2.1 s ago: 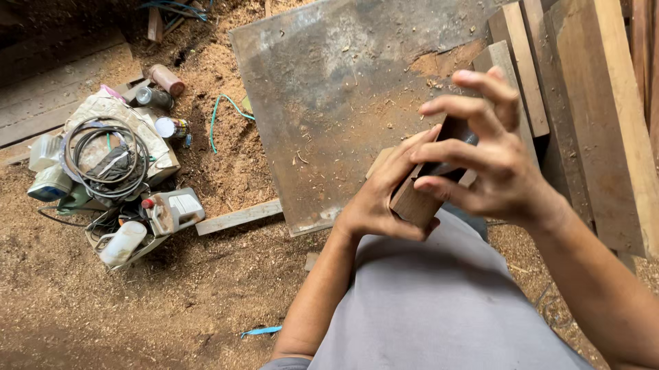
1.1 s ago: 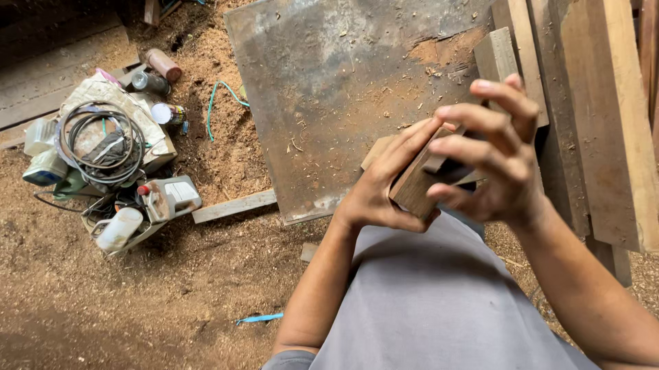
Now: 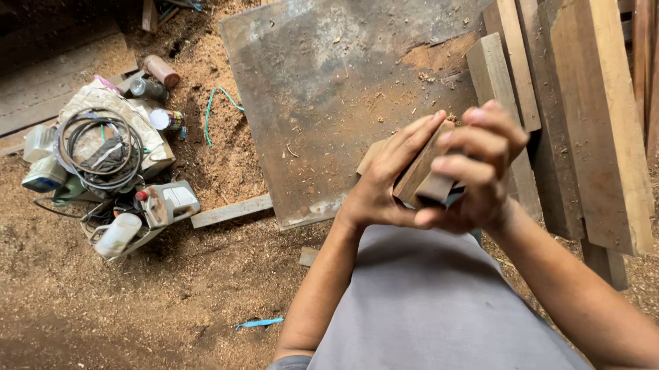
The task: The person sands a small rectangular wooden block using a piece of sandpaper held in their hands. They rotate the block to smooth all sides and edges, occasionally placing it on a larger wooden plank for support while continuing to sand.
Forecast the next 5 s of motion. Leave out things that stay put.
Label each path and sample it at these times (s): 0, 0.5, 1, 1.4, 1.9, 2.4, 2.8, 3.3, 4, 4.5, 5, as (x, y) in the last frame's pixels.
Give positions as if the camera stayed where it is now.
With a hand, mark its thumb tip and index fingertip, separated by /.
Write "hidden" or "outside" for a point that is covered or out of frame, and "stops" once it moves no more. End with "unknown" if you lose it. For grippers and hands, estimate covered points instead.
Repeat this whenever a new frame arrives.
long brown wooden block: (422, 170) (428, 172) (419, 175) (414, 175) (410, 181) (399, 177) (418, 179) (440, 172) (438, 150) (432, 160) (433, 159)
piece of sandpaper: (440, 187) (436, 223) (445, 201) (439, 207) (462, 153) (431, 149) (451, 145) (436, 117) (430, 129) (415, 136) (422, 134)
left hand: (442, 216)/(435, 116) (439, 224)/(431, 123) (437, 226)/(422, 126) (428, 234)/(411, 124) (409, 225)/(414, 141) (420, 203)/(388, 155) (441, 209)/(406, 153) (431, 182)/(418, 127) (419, 142)/(407, 116) (410, 159)/(401, 122) (413, 158)/(404, 123)
right hand: (415, 221)/(439, 164) (407, 254)/(433, 204) (407, 231)/(430, 191) (402, 231)/(407, 189) (461, 176)/(426, 132) (458, 147)/(404, 124) (504, 141)/(416, 123) (497, 78)/(431, 116) (450, 104)/(397, 101) (438, 96)/(379, 122) (446, 100)/(390, 129)

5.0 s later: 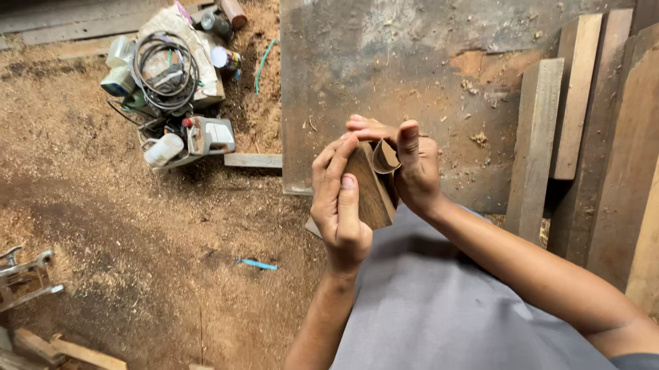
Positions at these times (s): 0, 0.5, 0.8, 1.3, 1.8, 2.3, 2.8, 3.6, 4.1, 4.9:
piece of sandpaper: (385, 156) (381, 141) (379, 146) (384, 156) (383, 143) (384, 152) (381, 163) (394, 163) (395, 164) (382, 150)
left hand: (347, 181)/(352, 142) (344, 181)/(349, 144) (351, 180)/(358, 142) (348, 181)/(355, 144) (347, 181)/(352, 144) (344, 181)/(348, 143) (345, 181)/(349, 144) (365, 180)/(363, 141) (364, 176)/(371, 149) (342, 171)/(347, 147)
right hand: (413, 129)/(362, 140) (400, 117)/(364, 119) (414, 147)/(362, 105) (420, 145)/(377, 147) (405, 121)/(370, 114) (404, 126)/(359, 134) (412, 145)/(364, 128) (431, 148)/(383, 117) (431, 156)/(382, 138) (401, 118)/(373, 134)

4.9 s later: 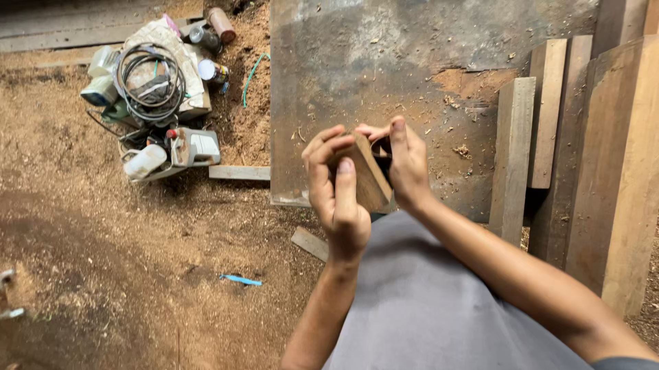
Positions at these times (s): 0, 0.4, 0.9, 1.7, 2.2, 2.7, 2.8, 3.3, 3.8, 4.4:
long brown wooden block: (369, 175) (363, 179) (360, 170) (360, 181) (369, 176) (368, 174) (377, 173) (382, 181) (347, 197) (346, 202)
piece of sandpaper: (381, 149) (378, 155) (378, 187) (370, 164) (381, 160) (382, 159) (384, 144) (392, 150) (374, 154) (382, 191)
left hand: (345, 165)/(351, 142) (337, 177)/(344, 159) (340, 183)/(349, 171) (341, 178)/(337, 164) (351, 173)/(346, 160) (347, 171)/(347, 156) (356, 170)/(356, 155) (370, 171)/(368, 155) (333, 181)/(338, 167) (340, 196)/(359, 177)
right hand: (400, 118)/(372, 135) (391, 119)/(370, 141) (395, 153)/(385, 173) (383, 144)/(363, 152) (395, 136)/(371, 143) (397, 136)/(374, 144) (397, 121)/(371, 130) (410, 124)/(388, 135) (378, 132)/(379, 146) (392, 166)/(379, 177)

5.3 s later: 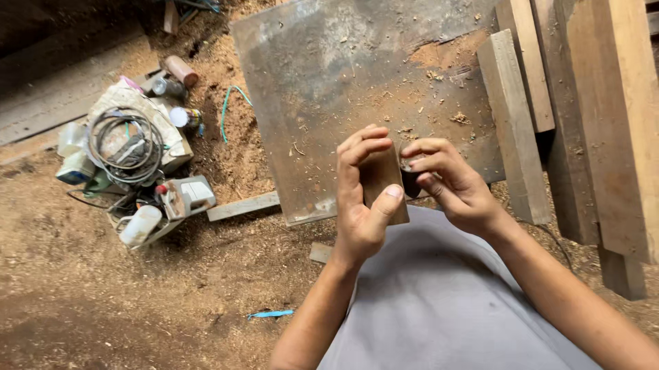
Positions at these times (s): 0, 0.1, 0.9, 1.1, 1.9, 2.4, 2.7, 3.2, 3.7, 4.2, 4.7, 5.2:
long brown wooden block: (384, 180) (384, 181) (400, 180) (363, 173) (373, 171) (384, 169) (380, 168) (377, 167) stops
piece of sandpaper: (410, 177) (411, 179) (421, 181) (381, 171) (379, 176) (399, 157) (398, 158) (404, 169) (410, 183) (400, 176) (403, 182) (411, 182)
left hand: (396, 190)/(385, 146) (396, 190)/(384, 146) (391, 158)/(403, 132) (333, 160)/(345, 139) (346, 156)/(354, 133) (360, 151)/(360, 129) (354, 155)/(351, 131) (350, 158)/(346, 136) (348, 158)/(343, 137) (347, 157)/(345, 136) (349, 154)/(348, 135) (354, 153)/(353, 133)
right hand: (420, 181)/(410, 173) (422, 190)/(413, 181) (425, 205)/(418, 162) (385, 182)/(376, 151) (396, 195)/(390, 171) (398, 164)/(393, 157) (407, 173)/(401, 167) (412, 188)/(408, 184) (415, 198)/(404, 171) (405, 185)/(397, 167) (406, 188)/(398, 175) (422, 206)/(416, 190)

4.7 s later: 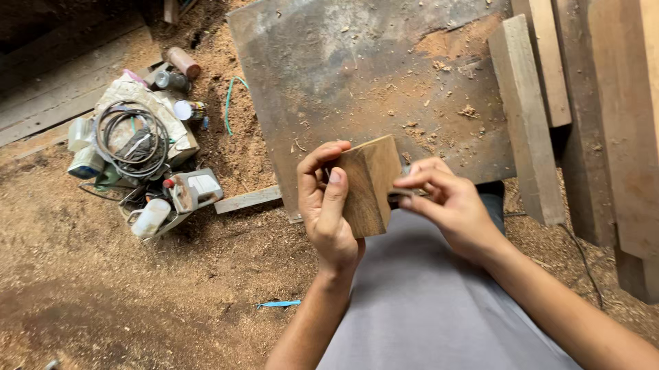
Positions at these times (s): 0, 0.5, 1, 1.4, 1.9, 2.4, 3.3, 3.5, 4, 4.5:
long brown wooden block: (368, 186) (366, 182) (380, 196) (373, 207) (367, 204) (398, 187) (435, 173) (438, 176) (413, 174) (489, 137)
piece of sandpaper: (401, 191) (409, 191) (409, 174) (407, 186) (381, 195) (433, 135) (479, 174) (467, 177) (449, 149) (468, 144)
left hand: (337, 171)/(336, 149) (343, 169)/(341, 147) (367, 179)/(367, 164) (329, 181)/(368, 140) (328, 178)/(374, 145) (406, 220)/(392, 154) (439, 207)/(423, 147) (450, 206)/(433, 150) (435, 198)/(414, 170) (379, 179)/(369, 159)
right hand: (404, 198)/(395, 184) (422, 217)/(415, 200) (423, 185)/(412, 160) (411, 194)/(402, 166) (385, 226)/(377, 220) (468, 175)/(469, 168) (484, 207)/(472, 143) (441, 212)/(440, 137) (432, 165)/(421, 127) (487, 153)/(449, 127)

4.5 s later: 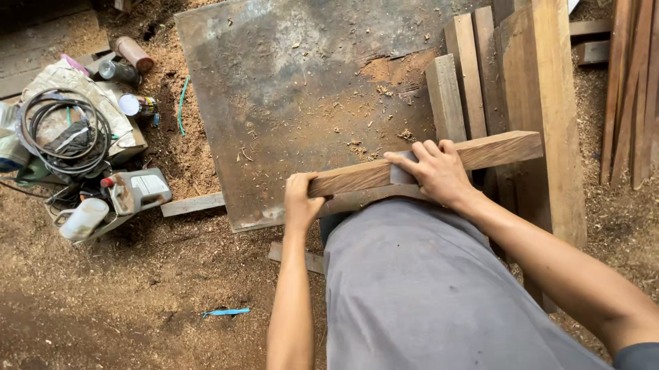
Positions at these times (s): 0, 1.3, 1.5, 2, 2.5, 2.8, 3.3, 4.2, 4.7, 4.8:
piece of sandpaper: (403, 170) (403, 164) (371, 168) (405, 167) (354, 178) (380, 175) (384, 177) (405, 163) (355, 174) (354, 175)
left hand: (325, 195)/(316, 175) (349, 190)/(356, 164) (348, 191)/(352, 163) (345, 190)/(349, 164) (344, 187)/(349, 161) (343, 189)/(349, 164) (350, 190)/(353, 161) (368, 179)/(376, 155) (344, 197)/(334, 159) (336, 194)/(326, 159)
right hand: (420, 179)/(386, 153) (402, 186)/(389, 178) (373, 186)/(362, 180) (401, 180)/(401, 180) (360, 190)/(354, 163) (383, 191)/(375, 159) (393, 192)/(386, 154) (413, 180)/(404, 143) (369, 191)/(355, 156) (368, 191)/(353, 157)

